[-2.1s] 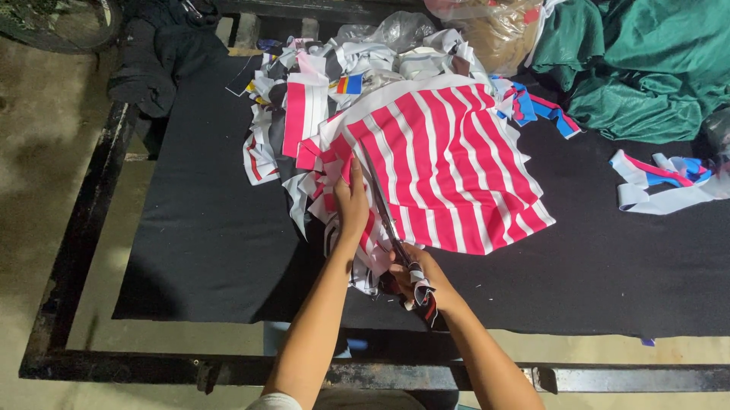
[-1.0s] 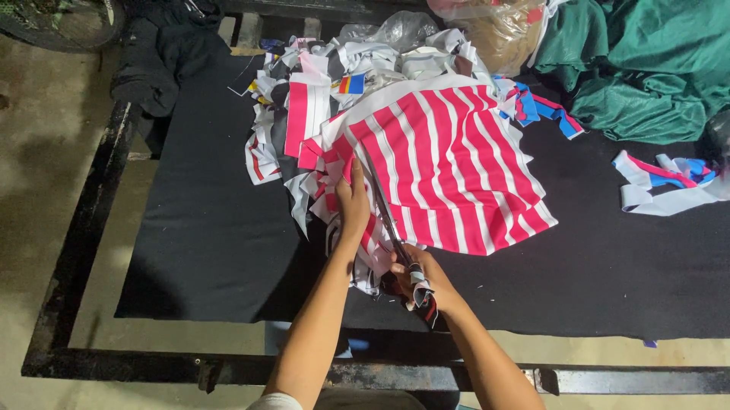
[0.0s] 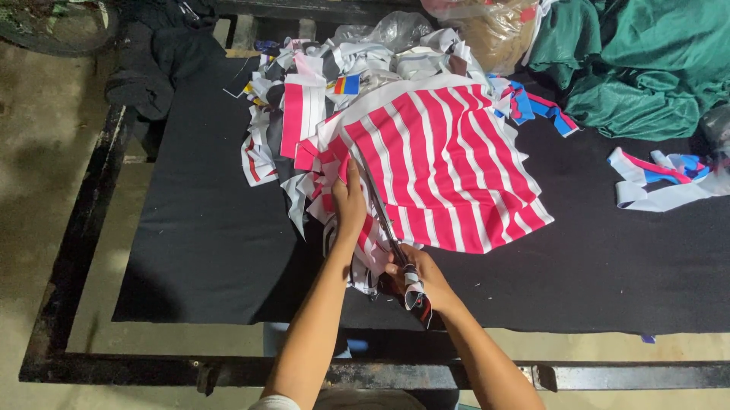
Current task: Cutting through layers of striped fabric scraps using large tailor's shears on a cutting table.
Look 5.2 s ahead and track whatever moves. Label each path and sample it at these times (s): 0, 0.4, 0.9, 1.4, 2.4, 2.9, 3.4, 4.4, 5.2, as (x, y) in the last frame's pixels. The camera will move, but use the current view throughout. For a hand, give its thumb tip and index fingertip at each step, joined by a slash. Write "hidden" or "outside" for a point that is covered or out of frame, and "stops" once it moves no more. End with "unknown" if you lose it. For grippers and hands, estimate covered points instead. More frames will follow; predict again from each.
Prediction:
left hand: (356, 170)/(360, 165) (355, 170)/(360, 164) (352, 172)/(362, 172) (355, 168)/(366, 177) (353, 176)/(357, 169) (351, 168)/(337, 165) (350, 166)/(338, 156) (353, 173)/(350, 169) (353, 188)/(356, 175)
right hand: (380, 268)/(385, 269) (380, 268)/(385, 270) (379, 267)/(383, 272) (378, 269)/(386, 275) (388, 265)/(388, 264) (397, 266)/(395, 269) (395, 266)/(390, 265) (393, 260)/(388, 262) (390, 258)/(389, 259)

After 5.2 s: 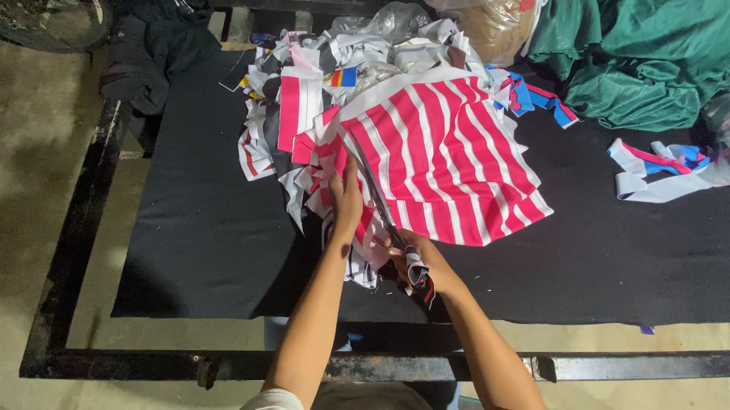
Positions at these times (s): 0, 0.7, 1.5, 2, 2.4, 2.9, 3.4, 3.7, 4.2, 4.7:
large tailor's shears: (392, 228) (386, 228) (385, 228) (386, 228) (384, 228) (395, 227) (517, 224) (555, 226) (542, 228) (547, 228)
pink and white striped fabric: (443, 161) (442, 161) (441, 161) (442, 161) (441, 161) (442, 160) (437, 162) (436, 162) (428, 162) (438, 164)
left hand: (350, 181)/(353, 169) (349, 175)/(359, 173) (350, 173)/(361, 174) (351, 174)/(360, 176) (354, 171)/(363, 174) (349, 174)/(358, 170) (349, 164)/(337, 162) (337, 158)/(332, 162) (337, 160)/(335, 154) (373, 169)/(358, 170)
right hand: (387, 251)/(386, 252) (382, 252)/(385, 258) (378, 252)/(390, 262) (380, 251)/(390, 260) (380, 251)/(392, 261) (397, 262)/(394, 253) (503, 239)/(511, 227) (543, 249)/(555, 257) (528, 259)/(546, 256) (452, 229)/(459, 214)

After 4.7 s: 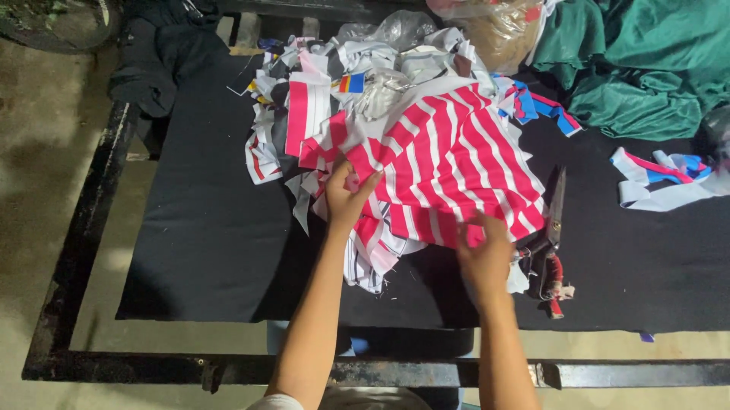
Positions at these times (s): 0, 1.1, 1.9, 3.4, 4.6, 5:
pink and white striped fabric: (449, 169) (472, 213) (427, 215) (472, 178) (482, 189) (446, 224)
left hand: (386, 173)/(371, 174) (413, 261)/(430, 244) (332, 156)/(327, 161) (414, 165)/(407, 149) (419, 206)/(426, 187) (395, 227)/(411, 219)
right hand: (462, 234)/(468, 218) (437, 251)/(429, 236) (513, 249)/(526, 235) (437, 183)/(437, 165) (443, 191)/(452, 165) (458, 237)/(475, 209)

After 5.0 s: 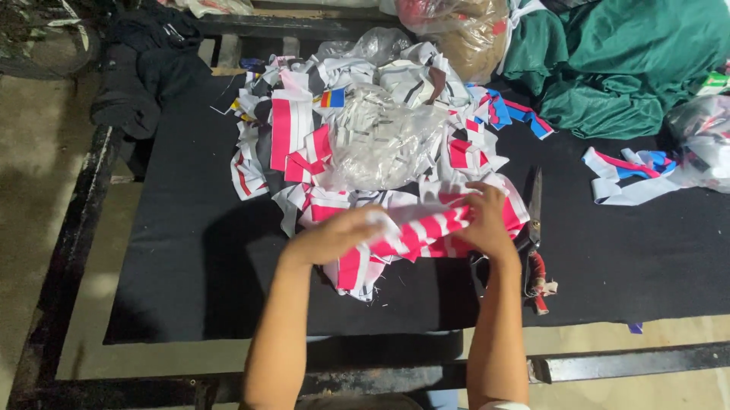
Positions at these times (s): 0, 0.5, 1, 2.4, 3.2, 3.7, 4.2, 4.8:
large tailor's shears: (534, 235) (534, 235) (534, 235) (529, 236) (503, 207) (405, 229) (401, 248) (393, 243)
pink and white striped fabric: (428, 228) (424, 235) (410, 160) (424, 179) stops
left hand: (377, 233)/(393, 225) (361, 256)/(365, 236) (335, 115)/(313, 101) (347, 165)/(340, 166) (347, 161)/(343, 161) (335, 162)/(335, 156) (337, 160)/(339, 151) (346, 170)/(343, 161)
right hand: (443, 240)/(456, 212) (491, 232)/(487, 224) (461, 126)/(487, 76) (507, 264)/(518, 271) (477, 244)/(486, 229) (432, 264)/(408, 245) (415, 279)/(402, 268) (401, 284)/(391, 276)

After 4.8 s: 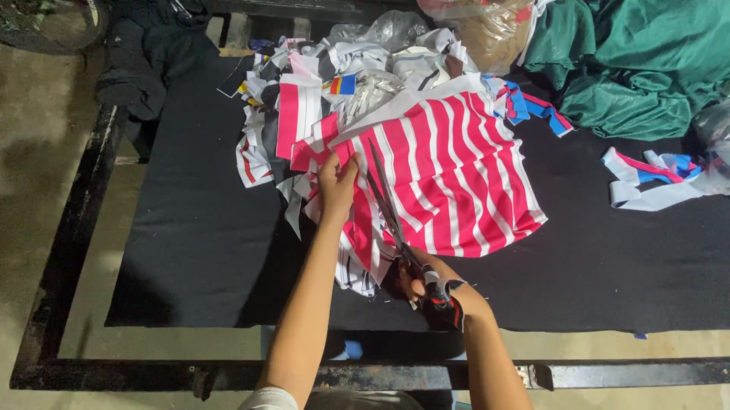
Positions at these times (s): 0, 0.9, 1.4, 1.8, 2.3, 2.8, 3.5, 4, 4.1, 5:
large tailor's shears: (403, 245) (391, 234) stops
left hand: (356, 162)/(353, 152) (362, 157)/(344, 160) (347, 156)/(354, 154) (353, 155)/(355, 147) (342, 164)/(341, 154) (342, 166)/(337, 155) (340, 164)/(336, 155) (338, 167)/(332, 157) stops
right hand: (408, 284)/(397, 275) (383, 273)/(385, 258) (384, 275)/(382, 267) (389, 267)/(384, 265) (390, 254)/(388, 264) (385, 261)/(390, 272) (388, 263)/(382, 262) stops

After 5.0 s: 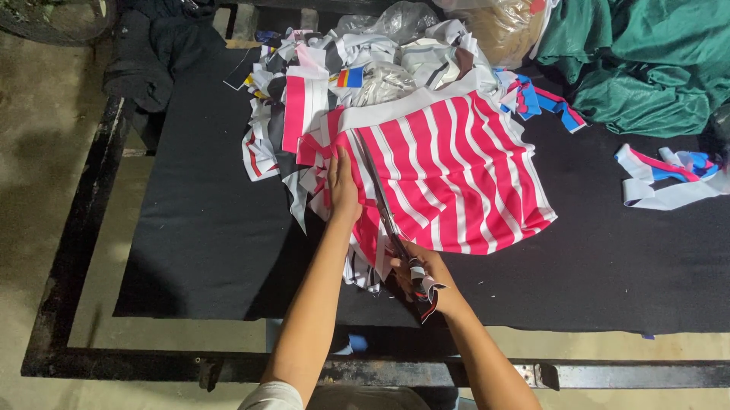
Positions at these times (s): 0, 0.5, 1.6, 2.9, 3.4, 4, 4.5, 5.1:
large tailor's shears: (392, 233) (391, 233) (390, 234) (386, 233) (405, 235) (498, 248) (552, 228) (536, 223)
pink and white striped fabric: (447, 173) (446, 173) (447, 173) (446, 173) (448, 174) (440, 177) (438, 176) (432, 177)
left hand: (340, 157)/(333, 150) (341, 154)/(334, 150) (342, 159)/(335, 153) (341, 159)/(333, 153) (341, 158)/(336, 151) (340, 158)/(335, 157) (348, 151)/(346, 146) (360, 153)/(359, 146)
right hand: (387, 261)/(386, 265) (385, 262)/(390, 270) (388, 273)/(387, 274) (389, 272)/(386, 272) (406, 275)/(404, 269) (486, 267)/(485, 249) (541, 257)/(549, 243) (521, 253)/(539, 235)

